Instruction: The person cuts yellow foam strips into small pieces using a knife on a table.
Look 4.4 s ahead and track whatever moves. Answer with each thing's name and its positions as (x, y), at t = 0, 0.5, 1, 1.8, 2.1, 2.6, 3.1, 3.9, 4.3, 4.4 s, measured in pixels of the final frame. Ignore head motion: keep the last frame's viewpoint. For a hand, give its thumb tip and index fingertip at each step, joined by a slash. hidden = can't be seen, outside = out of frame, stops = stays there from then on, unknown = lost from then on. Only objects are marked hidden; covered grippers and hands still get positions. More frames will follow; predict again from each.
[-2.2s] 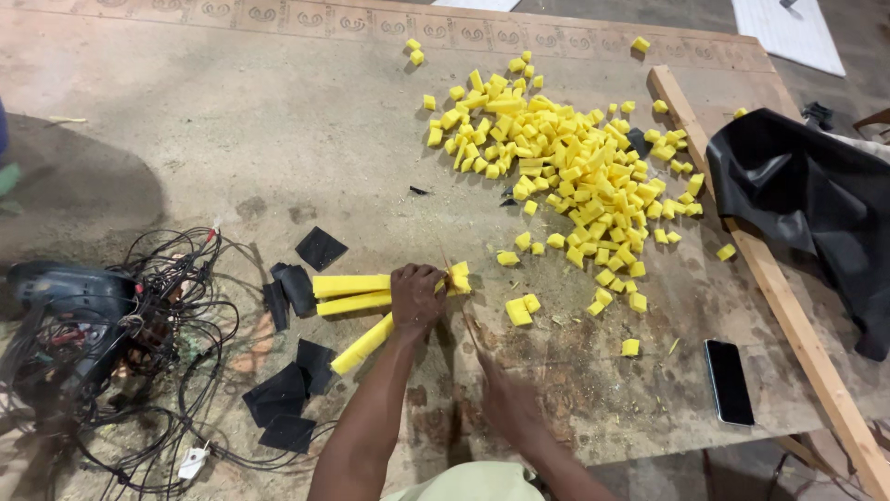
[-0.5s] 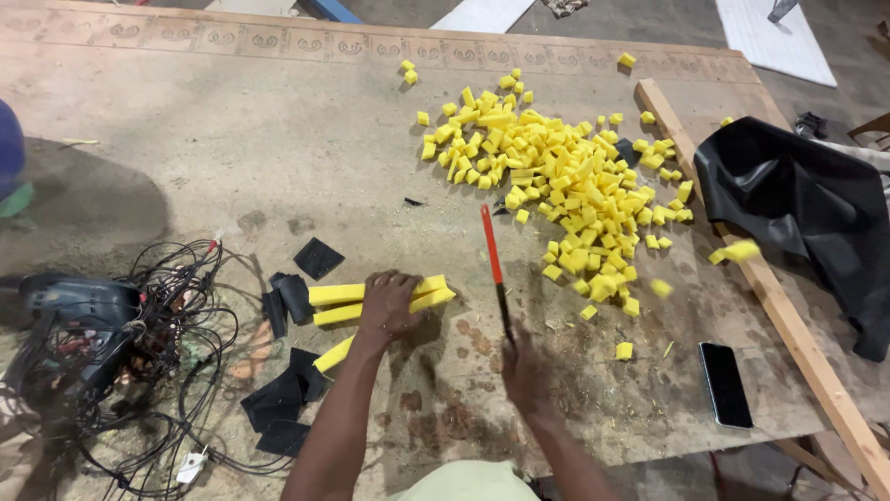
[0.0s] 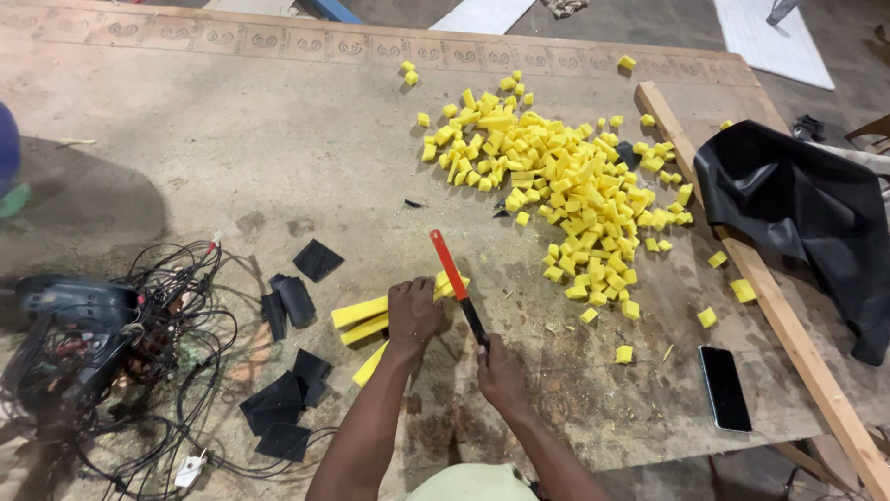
red-bladed knife with black handle: (458, 287) (447, 259) (462, 321) (436, 275) (476, 345) (467, 282) (430, 273) (457, 350) (493, 251) (483, 249)
left hand: (443, 302)/(434, 278) (438, 296)/(434, 279) (438, 292)/(434, 284) (439, 294)/(429, 286) (440, 289)/(429, 283) (435, 303)/(429, 281) (432, 299)/(423, 285) stops
right hand: (479, 348)/(485, 341) (466, 317)/(471, 317) (483, 379)/(488, 369) (464, 330)/(469, 326) (510, 408)/(513, 399) (484, 343)/(492, 336) (453, 330)/(459, 323) (481, 404)/(485, 387) (490, 303)/(497, 302) (492, 307)/(499, 307)

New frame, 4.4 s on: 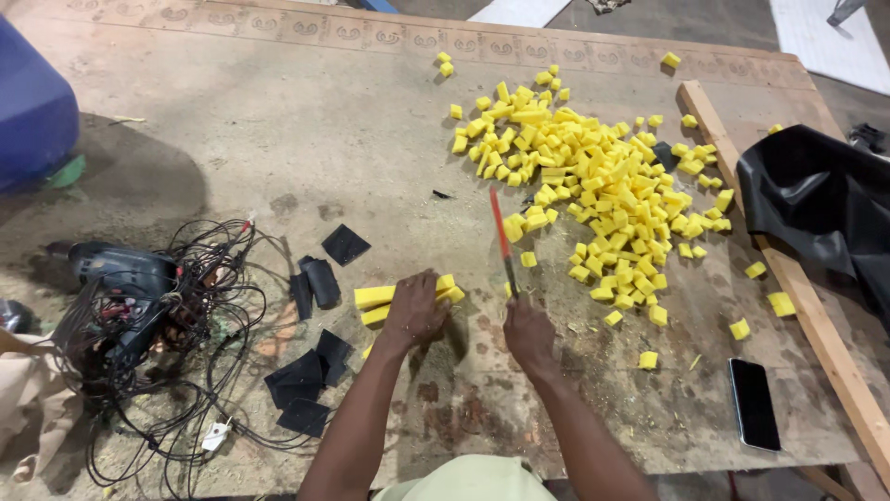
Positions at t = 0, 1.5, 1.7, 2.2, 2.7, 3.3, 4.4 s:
red-bladed knife with black handle: (503, 242) (477, 288) (464, 263) (454, 248) (445, 260) (432, 261) (483, 328)
bundle of yellow foam strips: (400, 301) (416, 300) (417, 304) (422, 302) (418, 304) (415, 310) (404, 312)
right hand: (509, 302)/(517, 302) (491, 351)/(495, 354) (481, 327)/(488, 323) (475, 311)/(482, 310) (469, 320)/(476, 308) (460, 309)/(462, 302) (516, 373)/(521, 364)

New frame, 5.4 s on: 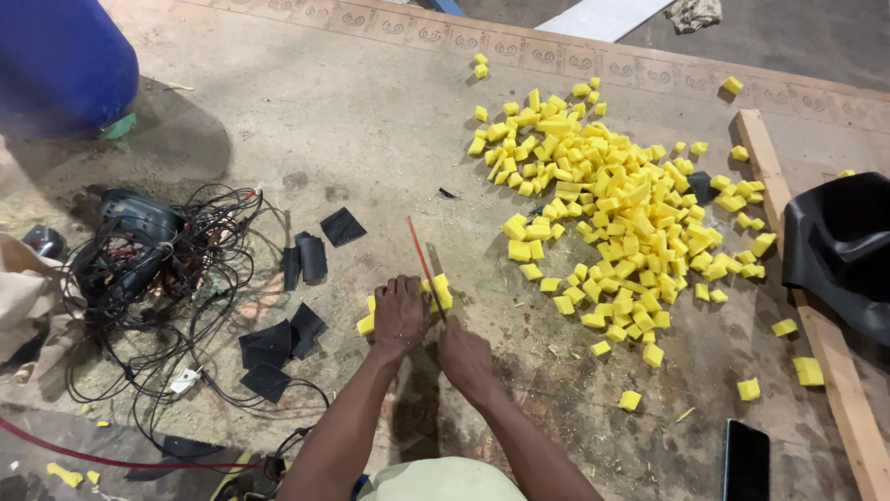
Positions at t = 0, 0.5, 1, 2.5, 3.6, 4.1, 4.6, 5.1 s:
red-bladed knife with black handle: (427, 270) (415, 262) (454, 335) (432, 314) (428, 313) (555, 283) (459, 266) (427, 264)
bundle of yellow foam strips: (399, 305) (394, 299) (392, 302) (409, 297) (406, 298) (410, 303) (432, 285) (429, 280)
left hand: (428, 293)/(418, 280) (423, 294)/(416, 283) (422, 291)/(414, 278) (414, 301)/(407, 289) (411, 302)/(399, 289) (412, 321)/(403, 297) (438, 298)/(421, 272) (428, 285)/(417, 272)
right hand: (444, 330)/(450, 333) (446, 321)/(450, 308) (480, 394)/(483, 384) (456, 376)/(462, 367) (462, 364)/(458, 354) (556, 347)/(567, 344) (475, 333)/(482, 330) (449, 324)/(456, 316)

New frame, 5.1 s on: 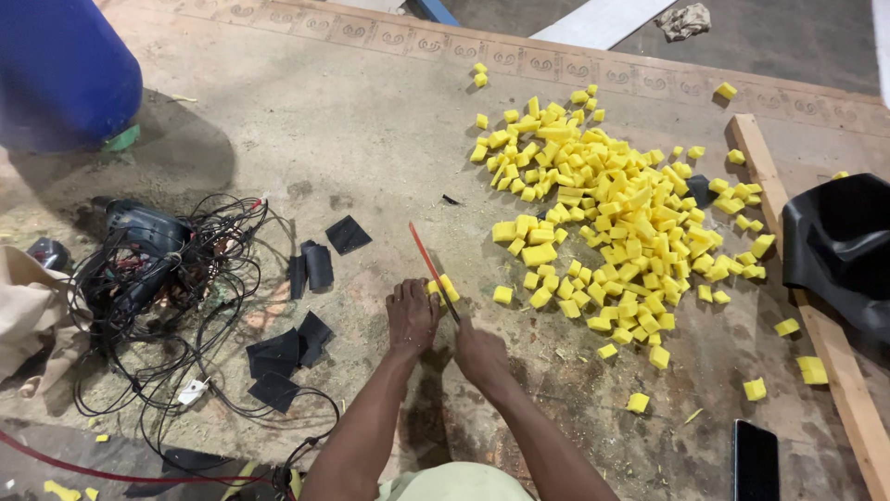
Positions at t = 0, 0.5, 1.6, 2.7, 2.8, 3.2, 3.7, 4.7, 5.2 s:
red-bladed knife with black handle: (434, 273) (422, 268) (464, 314) (426, 292) (442, 317) (423, 284) (431, 304) (459, 295) (416, 275)
bundle of yellow foam strips: (437, 288) (432, 287) (430, 288) (430, 301) (428, 297) (427, 299) (425, 295) (420, 300) (418, 302)
left hand: (436, 294)/(425, 281) (433, 297)/(424, 286) (432, 295)/(422, 281) (426, 308)/(419, 297) (426, 312)/(420, 300) (421, 304)/(419, 298) stops
right hand: (458, 332)/(464, 324) (451, 333)/(454, 318) (505, 362)/(508, 364) (457, 355)/(458, 338) (475, 380)/(474, 370) (447, 340)/(448, 328) (456, 357)/(460, 363) (486, 364)/(493, 365) (441, 338)/(443, 332)

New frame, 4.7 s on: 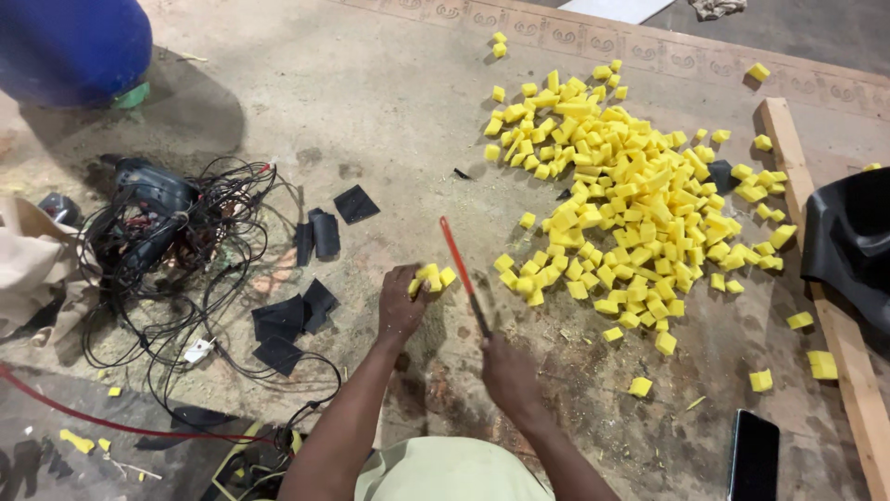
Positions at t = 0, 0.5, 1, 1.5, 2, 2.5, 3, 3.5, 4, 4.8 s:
red-bladed knife with black handle: (463, 276) (422, 253) (441, 310) (439, 311) (419, 265) (446, 320) (551, 269) (502, 302) (473, 285) (441, 246)
bundle of yellow foam strips: (424, 278) (422, 280) (425, 283) (425, 284) (426, 276) (420, 279) (404, 275) (441, 274) stops
left hand: (427, 285)/(420, 268) (423, 281)/(417, 274) (419, 283)/(414, 277) (416, 285)/(408, 276) (423, 287)/(415, 272) (414, 288)/(412, 271) (406, 283)/(393, 265) (421, 283)/(419, 259) (444, 285)/(442, 262) (441, 284)/(441, 268)
right hand: (487, 345)/(494, 346) (443, 317)/(446, 311) (467, 373)/(472, 368) (469, 377)/(474, 363) (447, 329)/(451, 322) (482, 379)/(483, 372) (541, 335)/(550, 329) (508, 368)/(510, 366) (476, 355)/(485, 336) (458, 318)/(458, 283)

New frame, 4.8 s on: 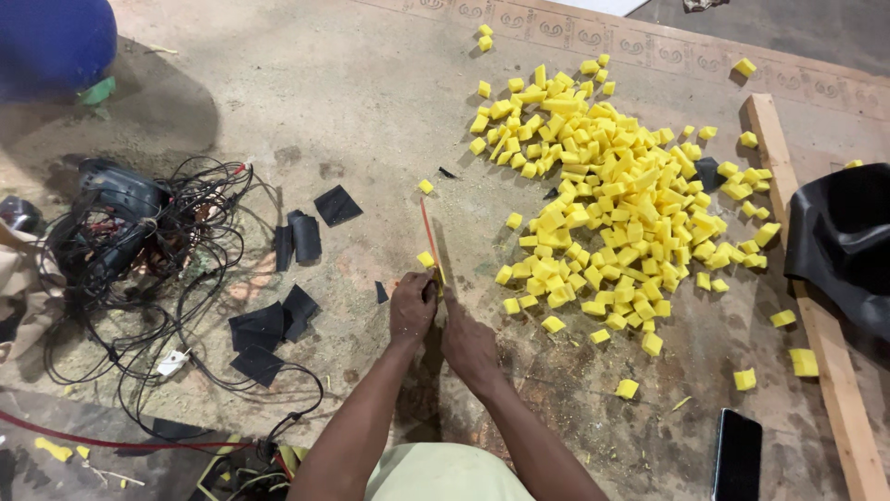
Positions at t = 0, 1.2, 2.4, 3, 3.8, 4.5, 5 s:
red-bladed knife with black handle: (434, 246) (438, 283) (634, 311) (611, 301) (436, 251) (436, 275) (446, 326)
left hand: (435, 286)/(434, 269) (433, 280)/(430, 275) (588, 231)/(594, 219) (429, 275)/(416, 277) (425, 273)/(417, 257) (422, 270)/(420, 265) (420, 267)/(414, 266)
right hand: (452, 320)/(452, 285) (464, 365)/(458, 328) (598, 365)/(626, 349) (587, 359)/(609, 336) (451, 317)/(458, 285) (457, 345)/(453, 315) (475, 396)/(463, 357)

